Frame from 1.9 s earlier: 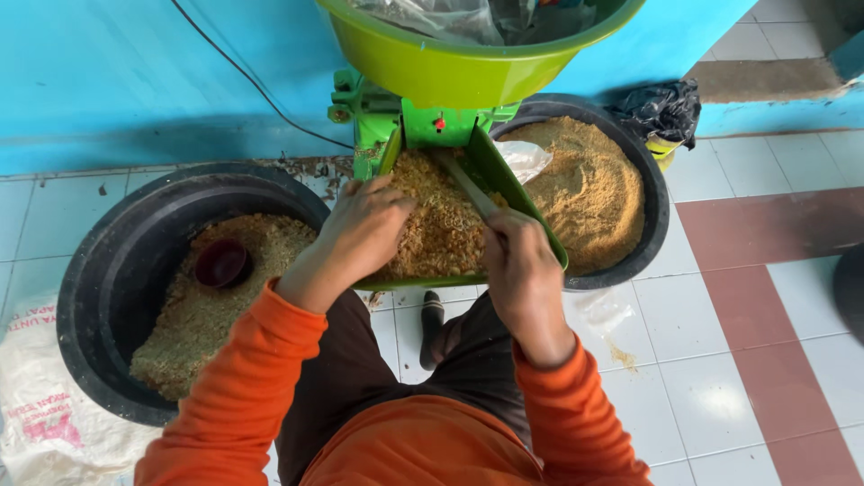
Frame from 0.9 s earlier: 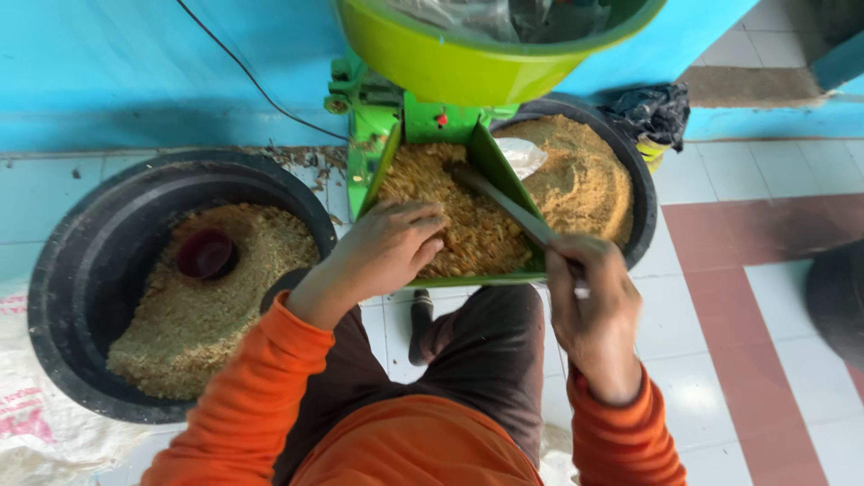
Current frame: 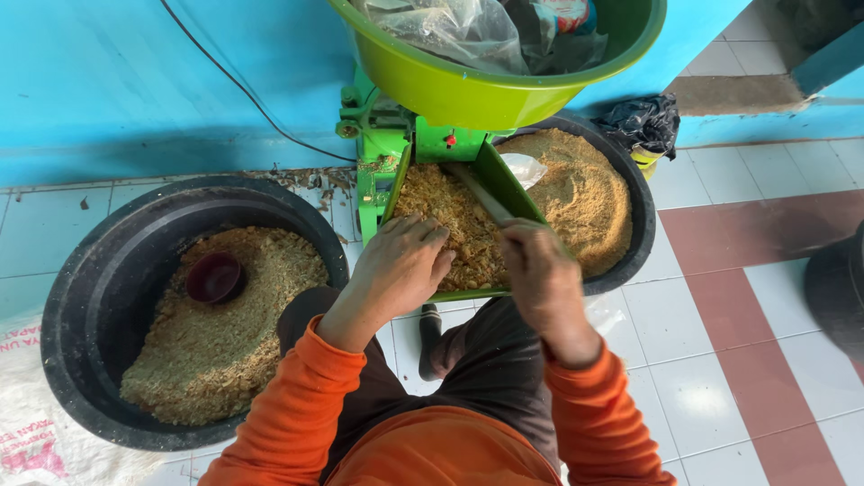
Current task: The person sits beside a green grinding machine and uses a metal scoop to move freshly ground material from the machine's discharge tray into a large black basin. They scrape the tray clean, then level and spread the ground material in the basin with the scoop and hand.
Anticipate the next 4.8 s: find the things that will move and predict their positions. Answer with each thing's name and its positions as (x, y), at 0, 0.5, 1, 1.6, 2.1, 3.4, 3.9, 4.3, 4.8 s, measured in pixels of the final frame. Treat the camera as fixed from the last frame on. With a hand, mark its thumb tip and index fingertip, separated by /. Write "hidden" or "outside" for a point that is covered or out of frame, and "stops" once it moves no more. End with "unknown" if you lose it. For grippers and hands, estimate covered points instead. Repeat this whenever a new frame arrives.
long wooden spatula: (491, 207) (496, 220) (561, 234) (514, 221) (500, 223) (514, 225) (471, 214) (476, 215) (502, 218)
left hand: (451, 254)/(442, 234) (451, 254)/(438, 247) (450, 257)/(437, 256) (453, 256)/(444, 241) (443, 249)/(417, 233) (438, 249)/(416, 226) (440, 251)/(416, 232) (439, 252)/(415, 233) (440, 251)/(418, 239)
right hand: (501, 237)/(510, 233) (515, 253)/(523, 244) (617, 273)/(633, 264) (536, 260)/(547, 256) (530, 266)/(540, 257) (539, 258)/(548, 250) (489, 252)/(496, 245) (495, 256)/(498, 250) (525, 259)/(527, 249)

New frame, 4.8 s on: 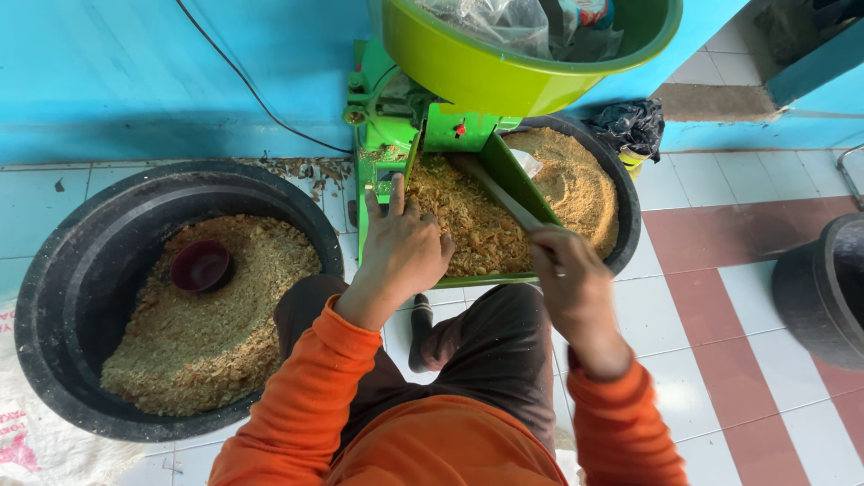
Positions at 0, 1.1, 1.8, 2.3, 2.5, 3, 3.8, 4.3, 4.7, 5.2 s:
long wooden spatula: (513, 207) (516, 222) (488, 204) (514, 242) (495, 223) (481, 213) (473, 215) (516, 211) (529, 213) (526, 212)
right hand: (534, 247)/(537, 237) (578, 266)/(594, 252) (498, 240)/(510, 233) (573, 277)/(594, 266) (519, 268)/(535, 262) (493, 265)/(507, 257) (478, 265)/(494, 261) (537, 246)/(550, 243) stops

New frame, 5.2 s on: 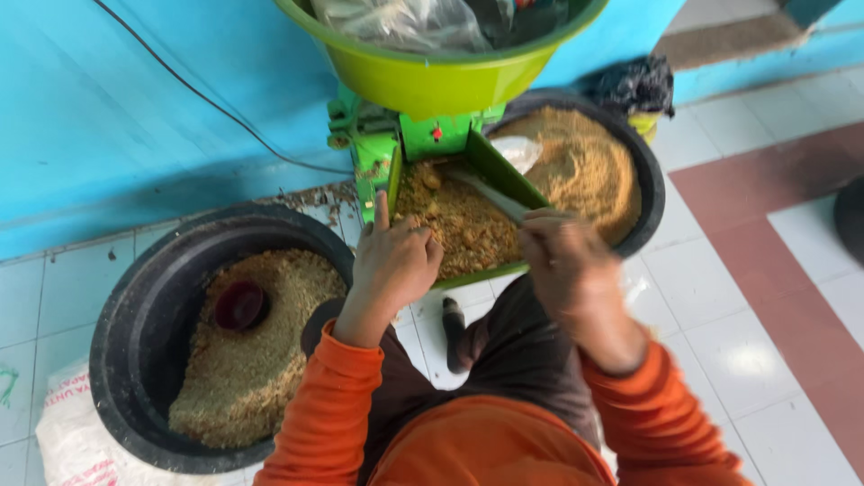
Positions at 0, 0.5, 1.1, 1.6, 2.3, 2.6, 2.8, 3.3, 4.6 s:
long wooden spatula: (502, 203) (461, 204) (470, 214) (475, 203) (541, 199) (609, 211) (583, 207) (492, 188) (460, 213)
left hand: (430, 242)/(418, 244) (430, 242)/(419, 241) (431, 242)/(420, 244) (432, 243)/(420, 245) (434, 246)/(424, 242) (444, 251)/(440, 239) (446, 252)/(441, 239) (444, 250)/(437, 236) (434, 241)/(416, 249)
right hand: (523, 231)/(532, 222) (464, 242)/(470, 231) (491, 258)/(497, 246) (500, 244)/(503, 231) (604, 224)/(620, 215) (671, 212)/(691, 193) (636, 226)/(656, 209) (515, 221)/(521, 208) (484, 251)/(495, 240)

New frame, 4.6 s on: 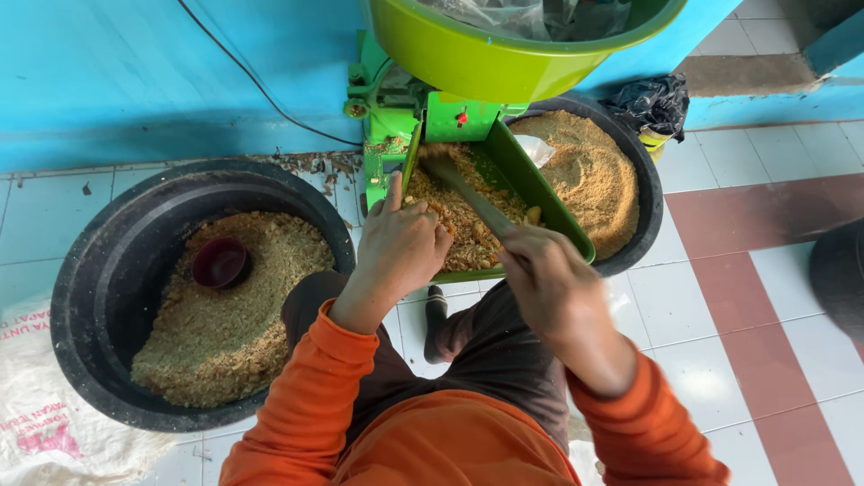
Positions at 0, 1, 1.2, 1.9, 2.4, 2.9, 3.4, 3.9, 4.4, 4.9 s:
long wooden spatula: (483, 208) (512, 188) (592, 216) (608, 231) (674, 257) (663, 268) (589, 240) (524, 198) (512, 214) (533, 208)
left hand: (441, 229)/(421, 235) (442, 233)/(427, 234) (441, 237)/(432, 234) (437, 236)/(433, 228) (515, 209)/(505, 202) (489, 246)/(501, 243) (439, 223)/(446, 215) (450, 224)/(444, 219) (452, 225)/(438, 227) (453, 227)/(435, 236)
right hand: (502, 250)/(516, 242) (532, 219)/(538, 210) (666, 242)/(686, 230) (704, 273)/(722, 276) (811, 346)/(822, 350) (792, 338)/(799, 352) (638, 287)/(661, 281) (539, 230)/(548, 225) (542, 256)/(552, 249) (566, 254)/(576, 247)

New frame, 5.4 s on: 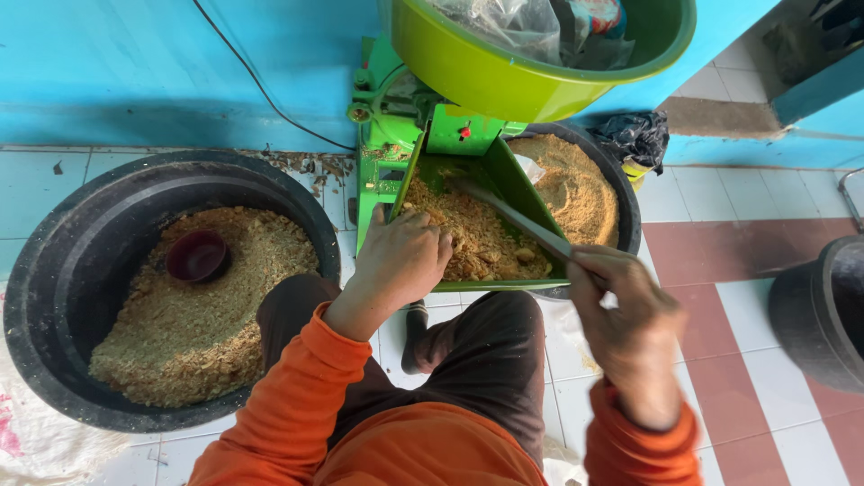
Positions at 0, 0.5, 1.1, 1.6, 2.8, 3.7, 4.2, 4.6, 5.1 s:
long wooden spatula: (531, 228) (534, 215) (638, 266) (632, 276) (602, 253) (523, 217) (507, 202) (500, 199) (501, 195)
left hand: (446, 239)/(427, 246) (444, 248)/(429, 247) (481, 247)/(478, 249) (483, 223)/(482, 220) (440, 220)/(455, 197) (554, 146)/(597, 73) unknown
right hand: (576, 270)/(588, 261) (578, 249)/(589, 240) (750, 324)/(773, 326) (733, 331)/(750, 341) (686, 329)/(683, 331) (564, 219)/(557, 225) (542, 207)/(537, 213) (527, 196)/(520, 199) (516, 191)/(511, 198)

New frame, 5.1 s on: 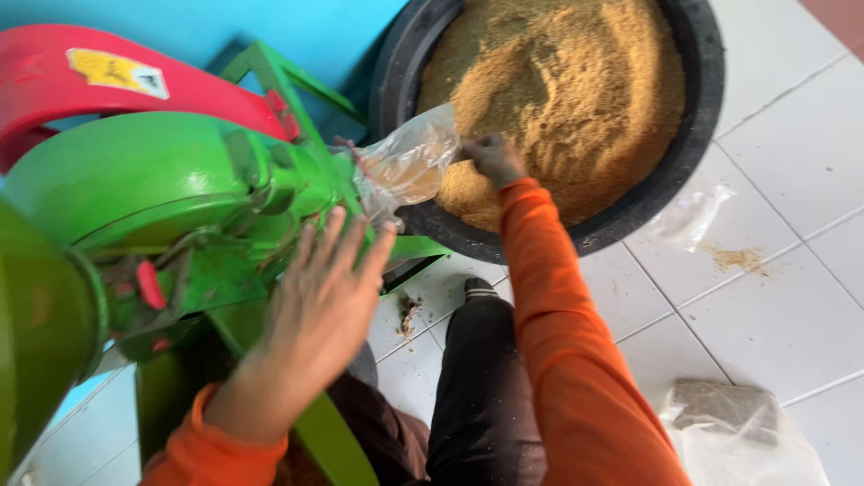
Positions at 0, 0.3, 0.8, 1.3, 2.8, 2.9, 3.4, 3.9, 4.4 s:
long wooden spatula: (445, 158) (575, 121) (551, 160) (505, 161) (497, 156) (475, 160) (513, 157) (553, 154) (519, 176)
left hand: (373, 278)/(389, 220) (394, 244)/(403, 188) (418, 208)/(431, 155) (412, 193)/(426, 138) (419, 199)/(438, 143) stops
right hand: (459, 141)/(466, 147) (628, 108)/(638, 109) (602, 178)/(610, 180) (575, 147)/(573, 153) (538, 142)/(535, 149) (499, 143)/(497, 150) (365, 151)/(354, 156) (607, 160)/(612, 162) (562, 208)/(567, 204)

